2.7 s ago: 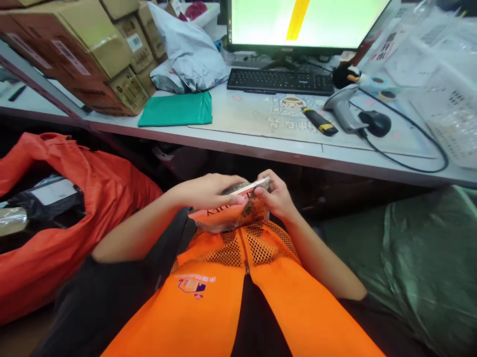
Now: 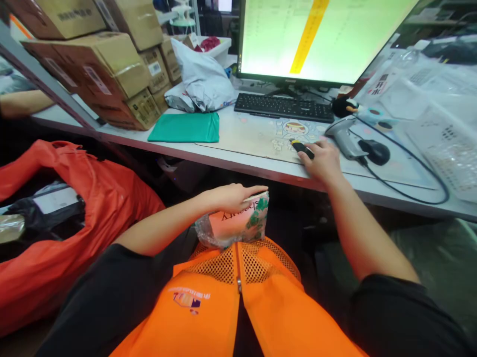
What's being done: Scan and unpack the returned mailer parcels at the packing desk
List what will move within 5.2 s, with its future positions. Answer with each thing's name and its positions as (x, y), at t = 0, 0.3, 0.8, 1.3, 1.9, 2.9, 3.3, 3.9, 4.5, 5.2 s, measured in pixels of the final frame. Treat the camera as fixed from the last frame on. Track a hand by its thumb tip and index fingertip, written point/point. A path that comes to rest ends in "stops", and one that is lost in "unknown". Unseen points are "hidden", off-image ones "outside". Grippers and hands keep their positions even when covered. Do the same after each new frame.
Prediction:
flat Sbeauty product packet: (235, 214) (234, 217) (232, 221) (235, 217) (232, 222) (231, 224) (283, 228) (291, 233) (254, 204) (264, 222)
bubble wrap with green-printed tape: (237, 220) (236, 222) (231, 226) (237, 225) (236, 231) (248, 222) (294, 226) (333, 228) (287, 183) (292, 203)
left hand: (255, 203)/(266, 189) (255, 195)/(260, 192) (253, 196)/(254, 195) (252, 191)/(244, 197) (257, 208)/(249, 212) (222, 230)/(218, 227) (264, 241)/(260, 230) (277, 255)/(271, 247) (253, 228)/(244, 206) (264, 249)/(261, 234)
right hand: (301, 153)/(303, 148) (261, 207)/(269, 195) (257, 206)/(254, 198) (265, 209)/(256, 202) (261, 207)/(255, 210) (281, 239)/(262, 217) (359, 229)/(325, 219) (446, 240)/(397, 253) (369, 210)/(347, 224) unknown

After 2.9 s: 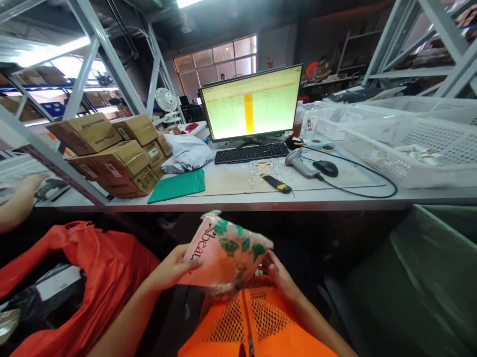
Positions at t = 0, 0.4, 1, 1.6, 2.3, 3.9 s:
flat Sbeauty product packet: (222, 258) (262, 247) (267, 248) (235, 232) (251, 248) (222, 235)
bubble wrap with green-printed tape: (237, 252) (268, 241) (289, 232) (250, 206) (268, 224) hidden
left hand: (210, 260)/(209, 262) (247, 261)/(247, 256) (258, 271)/(256, 268) (235, 252)/(230, 237) (252, 273)/(252, 263) (199, 245)/(203, 234)
right hand: (270, 262)/(255, 248) (307, 228)/(295, 230) (345, 217)/(343, 241) (302, 210)/(306, 229) unknown

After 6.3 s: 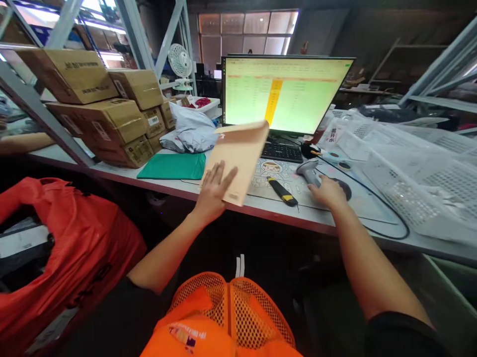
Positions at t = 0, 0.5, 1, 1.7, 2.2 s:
flat Sbeauty product packet: (235, 162) (241, 188) (240, 178) (242, 183) (242, 183)
grey barcode scanner: (310, 174) (305, 166) (282, 177) (309, 171) (309, 171)
left hand: (226, 189)/(228, 168) (251, 217)/(252, 189) (251, 209)/(245, 177) (243, 209)/(243, 184) (240, 208)/(243, 186)
right hand: (309, 183)/(318, 176) (302, 174)/(310, 173) (284, 188)/(293, 187) (290, 157)/(293, 155) (267, 156)/(268, 157)

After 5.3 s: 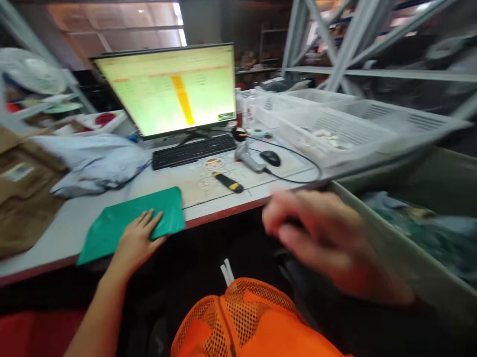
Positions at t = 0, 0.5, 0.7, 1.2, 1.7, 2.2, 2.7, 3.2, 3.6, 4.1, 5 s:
black and yellow utility knife: (228, 182) (228, 182) (228, 182) (228, 182) (228, 182) (228, 182) (228, 182) (228, 171) (147, 172) (209, 179) (203, 168)
grey barcode scanner: (247, 157) (245, 153) (244, 153) (221, 147) (221, 149) (224, 151) stops
green plastic mailer: (134, 223) (193, 207) (196, 204) (175, 174) (181, 186) (185, 190) (185, 190) (171, 171) (185, 191) stops
left hand: (165, 229)/(164, 211) (198, 230)/(198, 203) (148, 228)/(157, 209) (141, 190)/(150, 188) (156, 192)/(157, 193) (159, 194)/(160, 200) (157, 194)/(159, 197) (147, 206)/(149, 196) (173, 214)/(167, 214) (164, 204)/(164, 201) (179, 204)/(178, 215)

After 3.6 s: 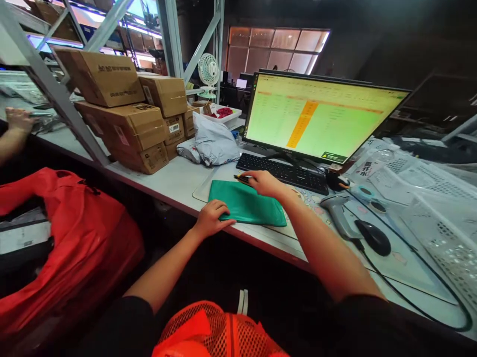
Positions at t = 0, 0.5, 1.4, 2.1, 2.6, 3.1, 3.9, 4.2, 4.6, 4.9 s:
black and yellow utility knife: (247, 179) (303, 223) (319, 224) stops
grey barcode scanner: (339, 214) (339, 214) (339, 214) (339, 214) (339, 214) (339, 214) (287, 226) (333, 203) (345, 217) (345, 217)
green plastic mailer: (247, 203) (247, 204) (245, 205) (269, 249) hidden hidden hidden hidden hidden hidden
tan flat packet marked 1523: hidden hidden (235, 204) (231, 283) (249, 231) (251, 194) stops
left hand: (235, 221)/(229, 216) (234, 208)/(234, 204) (248, 219)/(239, 226) (213, 261)/(226, 252) (224, 224)/(222, 218) (239, 193)/(232, 184) (237, 198)/(233, 186) stops
right hand: (250, 180)/(242, 177) (301, 218)/(289, 217) (231, 195)/(227, 186) (230, 233)/(228, 236) unknown

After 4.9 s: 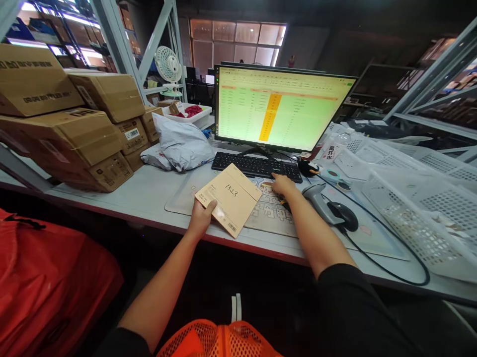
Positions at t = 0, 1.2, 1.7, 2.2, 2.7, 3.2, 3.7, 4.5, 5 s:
grey barcode scanner: (320, 202) (320, 202) (320, 202) (320, 202) (314, 196) (306, 203) (311, 188) (318, 194) (318, 194)
large pale grey plastic mailer: (182, 144) hidden hidden (227, 206) (216, 175) (228, 192) (218, 201) stops

